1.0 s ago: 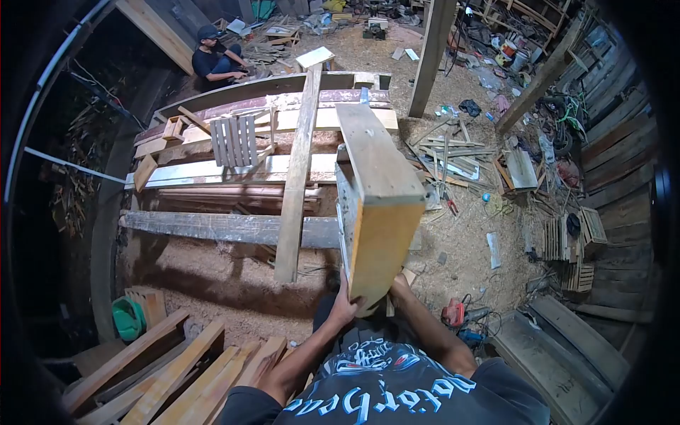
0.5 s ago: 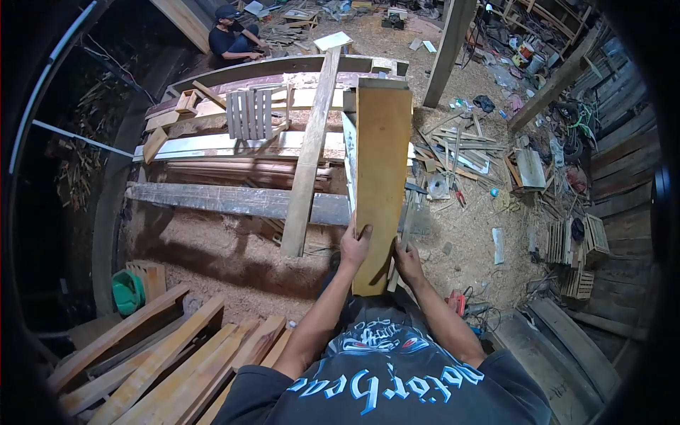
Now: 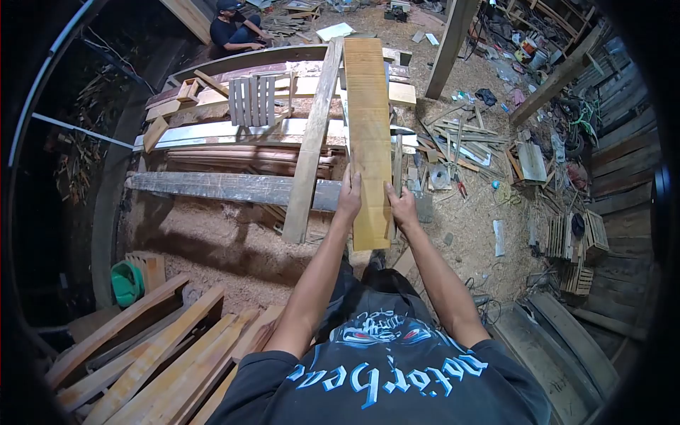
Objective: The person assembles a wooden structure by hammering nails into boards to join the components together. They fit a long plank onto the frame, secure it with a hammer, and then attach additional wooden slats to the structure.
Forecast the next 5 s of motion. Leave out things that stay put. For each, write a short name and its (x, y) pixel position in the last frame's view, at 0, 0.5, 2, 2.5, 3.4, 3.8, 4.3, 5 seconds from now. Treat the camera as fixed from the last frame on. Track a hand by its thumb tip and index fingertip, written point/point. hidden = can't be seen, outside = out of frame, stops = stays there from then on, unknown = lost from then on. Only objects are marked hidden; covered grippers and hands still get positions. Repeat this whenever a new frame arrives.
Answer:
wooden frame with yellow plank: (368, 138) (361, 123) (367, 124) (364, 120) (363, 125) stops
wooden-handled hammer: (397, 175) (391, 145) (403, 192) (398, 190) (409, 200) (403, 187) (367, 172) (362, 175)
left hand: (357, 171)/(357, 161) (351, 140)/(353, 136) (357, 171)/(368, 173) (348, 189)/(352, 187) (357, 197)/(357, 197) (360, 198)/(348, 193) (360, 198)/(343, 195) (347, 196)/(344, 196)
right hand: (387, 184)/(384, 187) (379, 151)/(377, 156) (387, 205)/(388, 195) (386, 203)/(384, 199) (390, 198)/(393, 200) (387, 197)/(396, 197) (368, 199)/(380, 190) (368, 203)/(381, 191)

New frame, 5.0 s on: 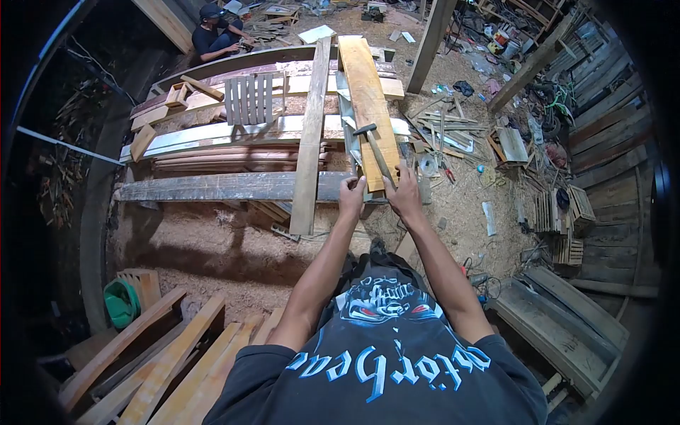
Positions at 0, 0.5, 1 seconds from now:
left hand: (363, 176)/(357, 178) (372, 200)/(372, 203) (450, 196)/(451, 196)
right hand: (387, 178)/(398, 167) (422, 204)/(426, 200) (468, 208)/(469, 206)

